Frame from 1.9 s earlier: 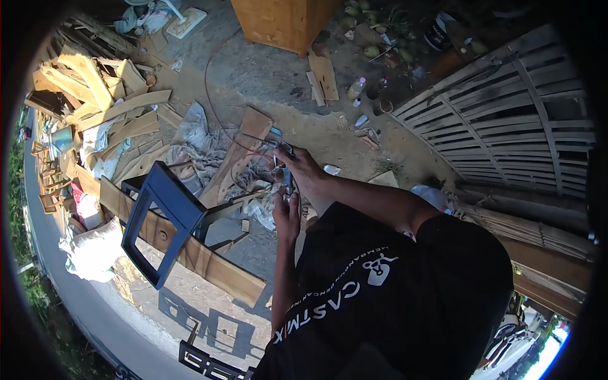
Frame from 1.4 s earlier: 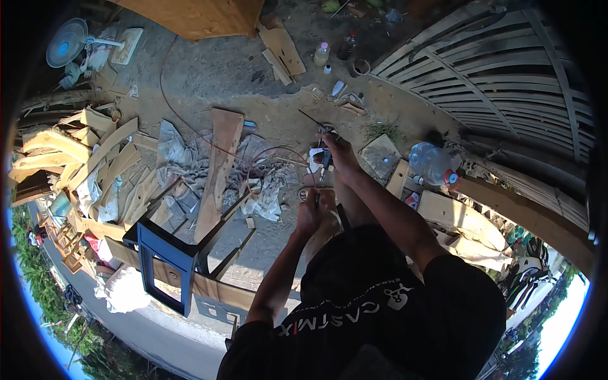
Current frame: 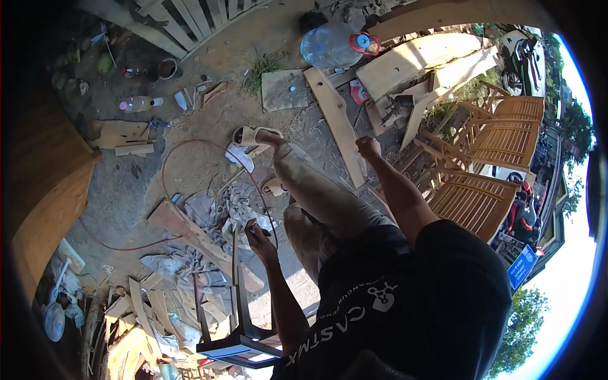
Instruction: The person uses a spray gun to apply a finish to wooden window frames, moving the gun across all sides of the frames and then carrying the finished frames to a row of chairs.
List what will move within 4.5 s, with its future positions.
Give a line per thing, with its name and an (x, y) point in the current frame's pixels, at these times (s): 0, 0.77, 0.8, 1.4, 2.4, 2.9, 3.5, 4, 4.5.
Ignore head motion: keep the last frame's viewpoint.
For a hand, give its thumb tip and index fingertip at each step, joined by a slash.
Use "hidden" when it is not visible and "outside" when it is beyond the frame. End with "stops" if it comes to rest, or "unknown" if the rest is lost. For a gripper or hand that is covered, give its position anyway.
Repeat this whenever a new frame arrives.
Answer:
metal spray gun with dark cup: (397, 106) (405, 109) (400, 108) (420, 110) outside outside outside outside (324, 361)
red air hose: (190, 142) (255, 110) (253, 110) (213, 137) (187, 368) outside (337, 362) (323, 378) (219, 351)
air blow gun with thin nozzle: (360, 140) (393, 117) (393, 117) hidden hidden hidden hidden hidden hidden
left hand: (255, 225)/(256, 221) (307, 181)/(307, 177) (310, 179)/(308, 175) (331, 177)/(323, 172) (285, 297)/(278, 299) (305, 325)/(303, 318) (341, 346)/(336, 339) (342, 349)/(332, 346) (302, 293)/(295, 292)
right hand: (357, 139)/(359, 141) (389, 116)/(394, 119) (390, 116)/(393, 120) (409, 121)/(412, 120) outside outside outside (355, 378)/(355, 370) (326, 336)/(318, 329)

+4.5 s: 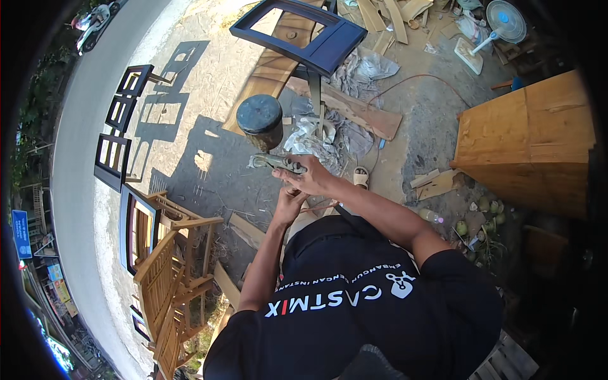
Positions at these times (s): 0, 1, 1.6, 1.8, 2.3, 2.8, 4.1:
metal spray gun with dark cup: (267, 147) (390, 76) (399, 49) (408, 40) (387, 67) (375, 79) (374, 60)
red air hose: (380, 109) (412, 149) (413, 128) (410, 119) (414, 131) (411, 142) (418, 120)
left hand: (308, 192)/(313, 189) (397, 130)/(397, 128) (310, 232)/(307, 231) (320, 238)/(318, 238) (319, 233)/(316, 231) (318, 236)/(317, 235) (325, 226)/(323, 226)
right hand: (276, 175)/(282, 170) (387, 92)/(386, 97) (393, 59)/(393, 72) (399, 47)/(400, 60) (388, 81)/(386, 89) (376, 94)/(375, 96) (380, 76)/(381, 78)

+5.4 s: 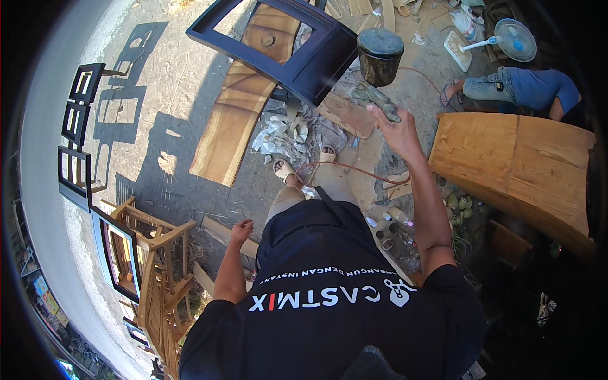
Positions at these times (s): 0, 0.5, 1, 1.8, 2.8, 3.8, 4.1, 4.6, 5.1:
metal spray gun with dark cup: (376, 83) (381, 60) (391, 45) (356, 54) (397, 50) (371, 85) (368, 67) (352, 76) (351, 83)
red air hose: (375, 177) (381, 164) (386, 146) (369, 157) (380, 154) (435, 59) (446, 61) (423, 107) (415, 77)
left hand: (252, 222)/(252, 220) (257, 217)/(257, 215) (266, 217)/(266, 216) (259, 218)/(258, 216) (252, 210)/(253, 208) (326, 215)/(323, 214) (352, 194)/(347, 192) (397, 104)/(393, 98) (382, 73)/(378, 69)
right hand: (370, 107)/(375, 109) (375, 81)/(381, 83) (385, 63)/(388, 67) (353, 75)/(361, 75) (387, 68)/(390, 77) (392, 107)/(386, 99) (389, 92)/(376, 90) (380, 98)/(372, 100) (382, 83)/(369, 86)

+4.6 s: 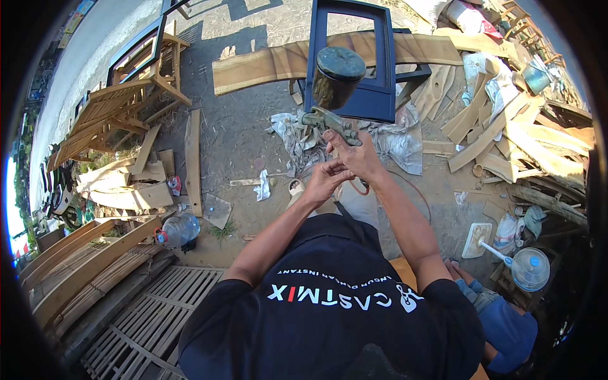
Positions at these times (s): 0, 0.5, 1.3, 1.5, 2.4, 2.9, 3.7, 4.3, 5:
metal spray gun with dark cup: (330, 105) (330, 115) (350, 18) outside (343, 40) (339, 62) outside (418, 8) (368, 23)
red air hose: (363, 192) (392, 176) (411, 132) (403, 120) (401, 140) (389, 156) (394, 120) (389, 131) (396, 137)
left hand: (351, 171)/(355, 167) (376, 150)/(378, 146) (381, 199)/(374, 203) (370, 210)/(365, 214) (351, 211)/(346, 217) (339, 219)/(334, 224) (345, 206)/(340, 213) (309, 199)/(302, 206) (336, 219)/(331, 232)
right hand: (326, 136)/(328, 139) (349, 137)/(345, 135) (355, 32)/(361, 41) (348, 9)/(355, 18) (355, 56)/(361, 61) (353, 79)/(352, 80) outside/(353, 2) (407, 15)/(413, 28) (370, 35)/(372, 45)

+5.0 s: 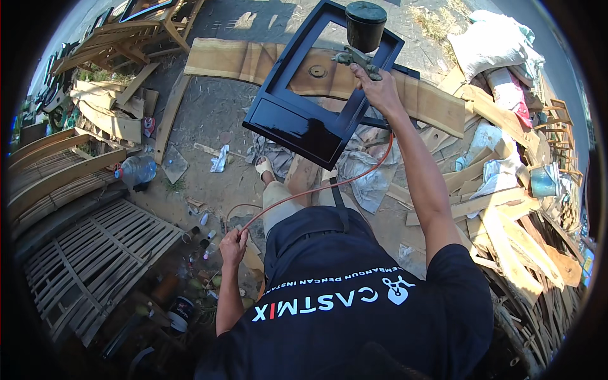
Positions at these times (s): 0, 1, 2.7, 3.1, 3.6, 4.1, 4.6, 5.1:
metal spray gun with dark cup: (360, 50) (366, 32) (360, 22) (392, 51) (368, 33) (365, 28) (394, 61) (354, 29)
red air hose: (328, 186) (326, 178) (263, 159) (238, 143) (223, 126) (228, 125) (231, 128) (221, 125)
left hand: (246, 230)/(238, 239) (243, 225)/(236, 234) (185, 193)/(178, 204) (159, 159)/(151, 168) (150, 147)/(143, 157) (149, 149)/(144, 158) (153, 137)/(147, 146) (150, 137)/(146, 146)
right hand: (352, 66)/(355, 77) (353, 45)/(359, 54) (341, 33)/(352, 44) (370, 52)/(378, 66) (346, 34)/(356, 48) (344, 29)/(353, 46) (374, 56)/(381, 71) (330, 35)/(335, 53)

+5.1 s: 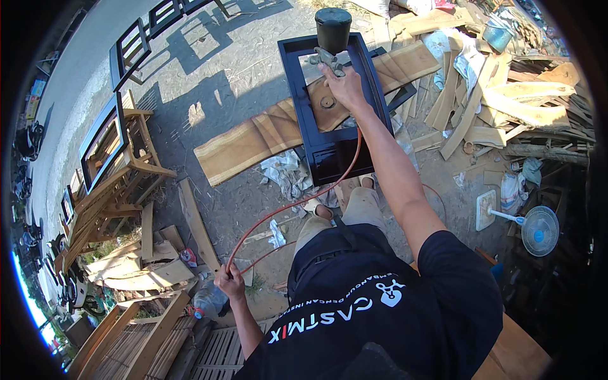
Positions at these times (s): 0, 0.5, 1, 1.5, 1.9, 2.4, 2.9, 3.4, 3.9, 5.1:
metal spray gun with dark cup: (331, 51) (376, 44) (454, 128) (448, 117) (431, 151) (423, 93) (408, 41) (423, 64) (435, 121) (404, 37)
red air hose: (299, 201) (312, 194) (362, 216) (403, 190) (427, 194) (439, 188) (435, 162) (447, 168) (449, 191) (434, 157)
left hand: (231, 263)/(231, 273) (234, 258)/(234, 268) (280, 247)/(274, 252) (337, 237)/(330, 247) (389, 248)/(382, 259) (407, 258)/(402, 267) (410, 252)/(405, 258) (412, 248)/(408, 257) (415, 253)/(413, 264) (415, 249)/(412, 257)
right hand: (320, 68)/(330, 80) (364, 54)/(367, 65) (444, 140)/(435, 141) (448, 136)/(443, 140) (446, 163)/(438, 162) (430, 108)/(421, 111) (408, 51)/(403, 60) (431, 81)/(425, 84) (449, 139)/(441, 136) (406, 45)/(398, 53)

